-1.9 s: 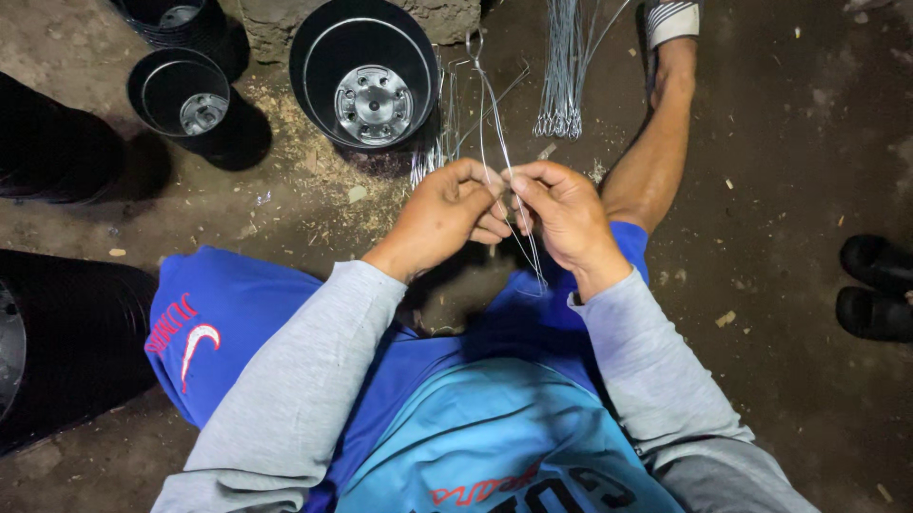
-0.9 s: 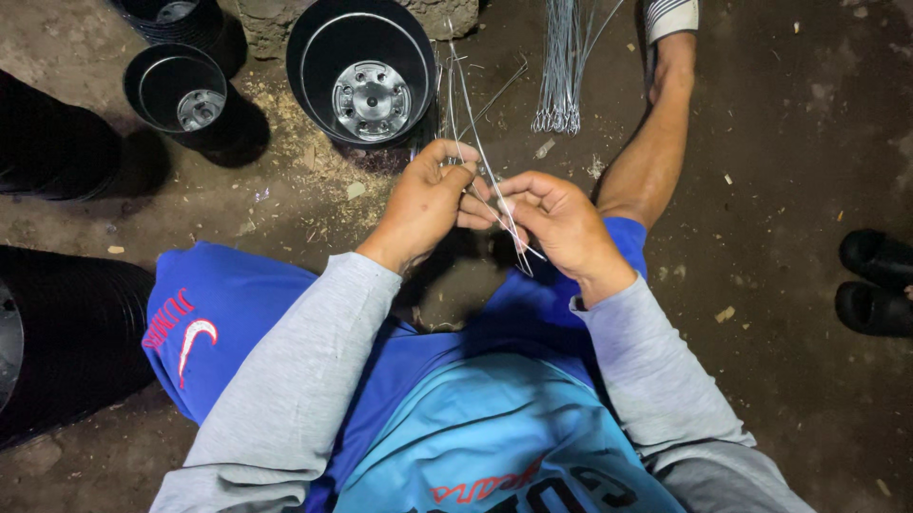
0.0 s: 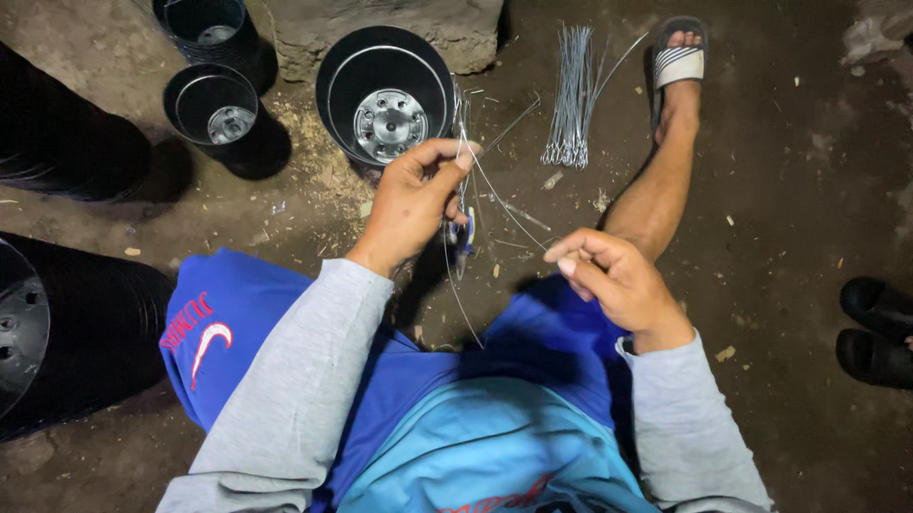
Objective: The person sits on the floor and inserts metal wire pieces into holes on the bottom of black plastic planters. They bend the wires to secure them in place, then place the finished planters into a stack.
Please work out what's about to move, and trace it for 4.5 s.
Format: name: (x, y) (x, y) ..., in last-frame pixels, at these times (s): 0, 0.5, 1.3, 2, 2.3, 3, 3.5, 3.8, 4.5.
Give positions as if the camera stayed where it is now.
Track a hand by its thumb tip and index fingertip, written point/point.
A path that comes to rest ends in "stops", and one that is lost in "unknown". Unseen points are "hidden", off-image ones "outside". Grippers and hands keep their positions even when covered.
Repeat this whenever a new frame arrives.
three-legged wire hanger: (475, 178) (482, 175) (475, 176) (635, 106) (627, 104) (621, 47) (555, 51) (542, 54) (498, 79)
black plastic planter: (385, 100) (385, 100) (385, 100) (385, 100) (385, 96) (397, 84) (518, 252) (519, 247) (486, 257)
left hand: (467, 160)/(478, 153) (478, 169)/(483, 162) (451, 154)/(450, 135) (439, 165)/(419, 147) (434, 150)/(421, 155) (439, 103)/(440, 92) (489, 194)/(494, 188) (492, 202)/(497, 194) (508, 223)/(509, 211)
right hand: (564, 265)/(550, 259) (569, 293)/(557, 283) (567, 282)/(566, 271) (596, 249)/(600, 241) (586, 254)/(588, 245) (565, 213)/(575, 203) (529, 198)/(537, 191) (532, 205)/(537, 199) (528, 220)/(530, 207)

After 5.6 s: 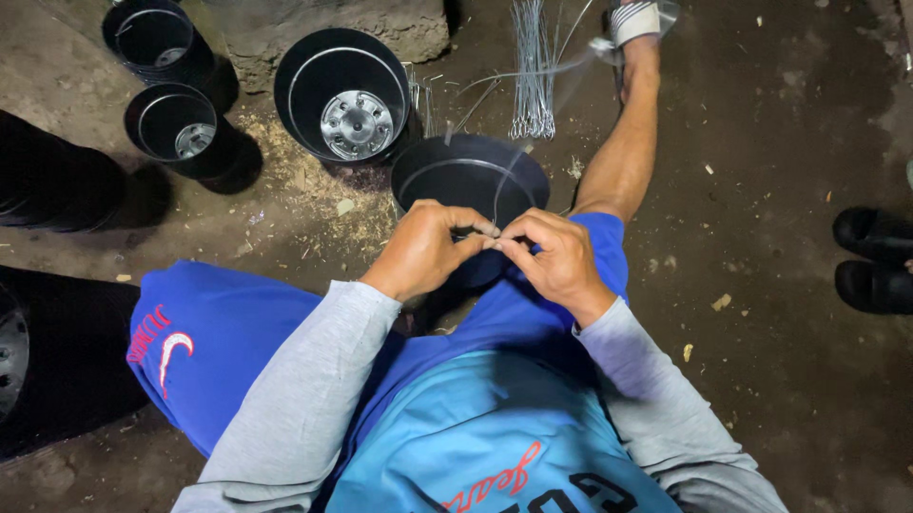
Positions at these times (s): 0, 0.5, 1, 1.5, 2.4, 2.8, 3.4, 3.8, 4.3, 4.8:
three-legged wire hanger: (535, 121) (510, 126) (524, 124) (499, 117) (527, 128) (532, 126) (536, 111) (504, 97) (424, 64) (468, 66)
black plastic planter: (469, 207) (477, 228) (487, 259) (488, 251) (485, 253) (487, 257) (494, 251) (481, 260) (468, 262) (507, 243)
left hand: (486, 242)/(490, 232) (493, 250)/(496, 247) (505, 247)/(500, 223) (509, 231)/(509, 235) (517, 237)/(514, 231) (518, 244)/(516, 238) (499, 226)/(497, 228) (469, 207)/(470, 208) (373, 129)/(381, 138) (439, 162)/(424, 133)
right hand: (498, 243)/(509, 240) (506, 256)/(511, 245) (515, 238)/(514, 238) (523, 249)/(524, 247) (512, 261)/(518, 256) (513, 278)/(514, 271) (563, 179)/(613, 138) (552, 157)/(552, 151) (572, 164)/(569, 168) (560, 152)/(562, 158)

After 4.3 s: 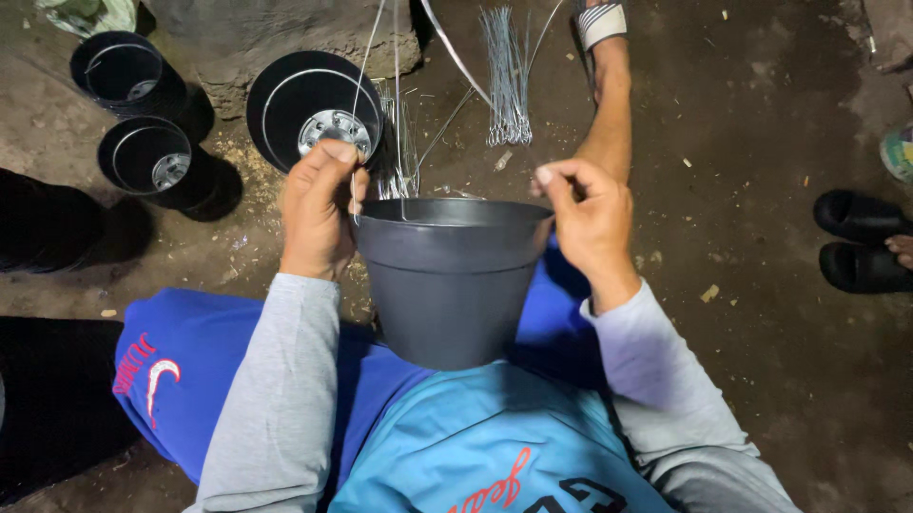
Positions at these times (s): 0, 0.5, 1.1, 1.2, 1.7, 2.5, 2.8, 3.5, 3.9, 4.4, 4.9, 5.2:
three-legged wire hanger: (392, 86) (436, 85) (433, 129) (425, 137) (424, 138) (436, 132) (443, 135) (458, 140) (443, 148) (473, 137) (447, 140) (453, 143)
black plastic planter: (451, 278) (487, 256) (485, 261) (486, 264) (485, 271) (469, 253) (472, 255) (464, 228) (473, 248) (479, 256) (468, 262) (464, 266)
left hand: (346, 153)/(355, 160) (414, 182)/(397, 154) (460, 213)/(464, 210) (460, 215)/(464, 212) (464, 221)/(473, 217) (475, 238)/(478, 233) (479, 248)/(481, 245) (479, 256)/(481, 245) (486, 264)/(489, 261) (495, 259)/(486, 228) (495, 239)/(492, 245) (499, 251)/(491, 254)
right hand: (547, 173)/(545, 177) (533, 163)/(536, 169) (521, 178)/(522, 174) (517, 191)/(515, 188) (500, 207)/(496, 207) (495, 236)/(500, 217) (495, 247)/(503, 244) (494, 257)/(499, 255) (496, 270)/(503, 256) (504, 250)/(502, 249) (509, 261)/(507, 260) (502, 269)/(507, 269)

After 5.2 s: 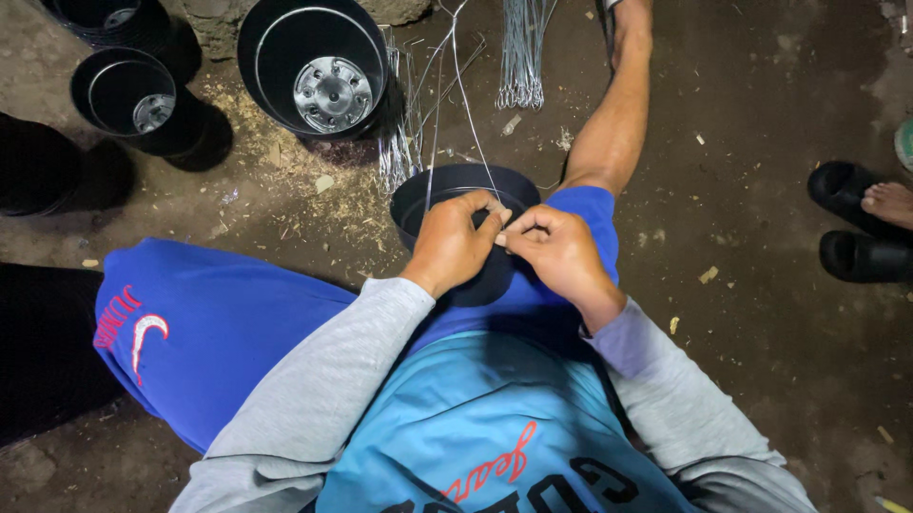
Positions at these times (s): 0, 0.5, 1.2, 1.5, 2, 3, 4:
three-legged wire hanger: (462, 97) (452, 92) (457, 118) (424, 128) (456, 152) (515, 190) (494, 197)
black plastic planter: (466, 231) (468, 232) (480, 213) (466, 212) (457, 219) (477, 245) (477, 248)
left hand: (504, 217)/(496, 220) (500, 218)/(495, 215) (430, 114)/(396, 92) (429, 98)/(423, 84) (455, 127)/(456, 115) (517, 186)/(518, 173) (507, 171)/(516, 162)
right hand: (505, 237)/(511, 237) (503, 246)/(506, 239) (505, 260)/(509, 256) (498, 267)/(503, 262) (499, 270)/(501, 264) (493, 240)/(494, 234) (559, 242)/(525, 208)

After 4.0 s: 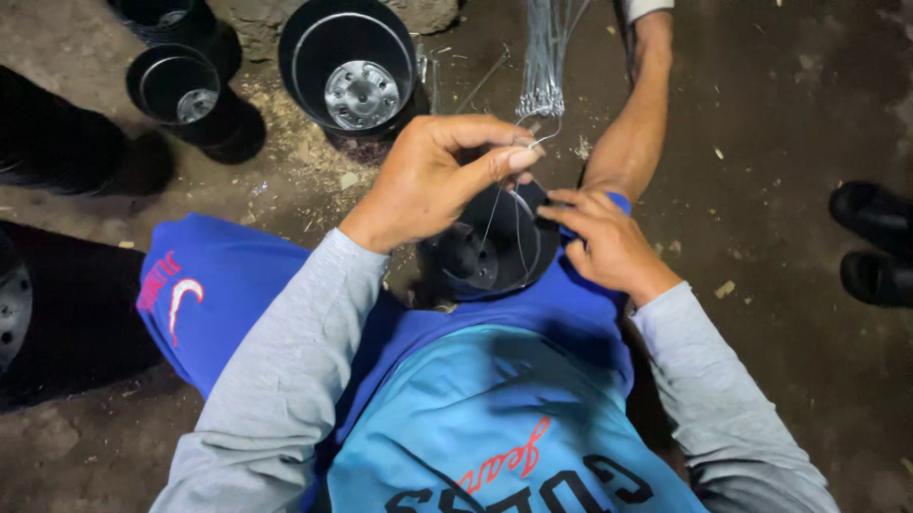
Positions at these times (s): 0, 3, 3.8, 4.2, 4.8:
left hand: (524, 160)/(533, 153) (303, 117)/(258, 26) (422, 146)/(412, 113) (429, 155)/(421, 122) (470, 161)/(474, 125)
right hand: (572, 241)/(540, 206) (441, 151)/(445, 154) (433, 149)/(438, 155) (463, 138)/(458, 139) (510, 150)/(505, 151)

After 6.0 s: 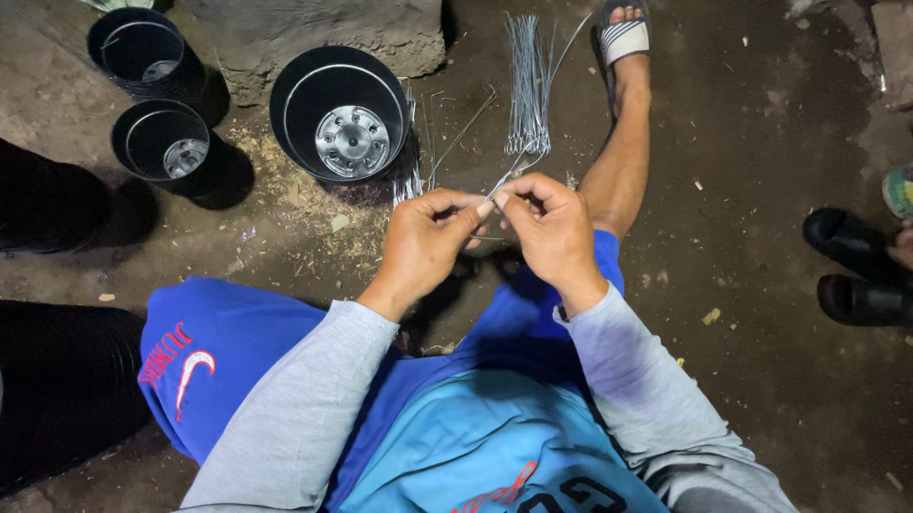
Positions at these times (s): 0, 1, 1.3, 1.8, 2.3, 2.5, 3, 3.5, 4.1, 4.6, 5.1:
three-legged wire hanger: (488, 202) (492, 208) (496, 217) (458, 205) (444, 219) (462, 200) (452, 185) (448, 186) (453, 195) (559, 132) (560, 122)
left hand: (482, 212)/(486, 207) (480, 213)/(482, 202) (475, 212)/(478, 191) (451, 179)/(473, 178) (445, 175)/(467, 167) (443, 181)/(458, 155) (446, 177)/(456, 156) (428, 166)/(438, 146) (408, 125)/(419, 108) (363, 152)/(358, 143) (342, 157)/(344, 169)
right hand: (500, 196)/(498, 197) (508, 194)/(501, 201) (504, 190)/(499, 198) (474, 196)/(487, 181) (477, 219)/(474, 213) (497, 202)/(497, 198) (498, 200)/(499, 196) (505, 214)/(507, 208) (509, 288)/(510, 285) (542, 241)/(543, 236) (539, 243)/(539, 237)

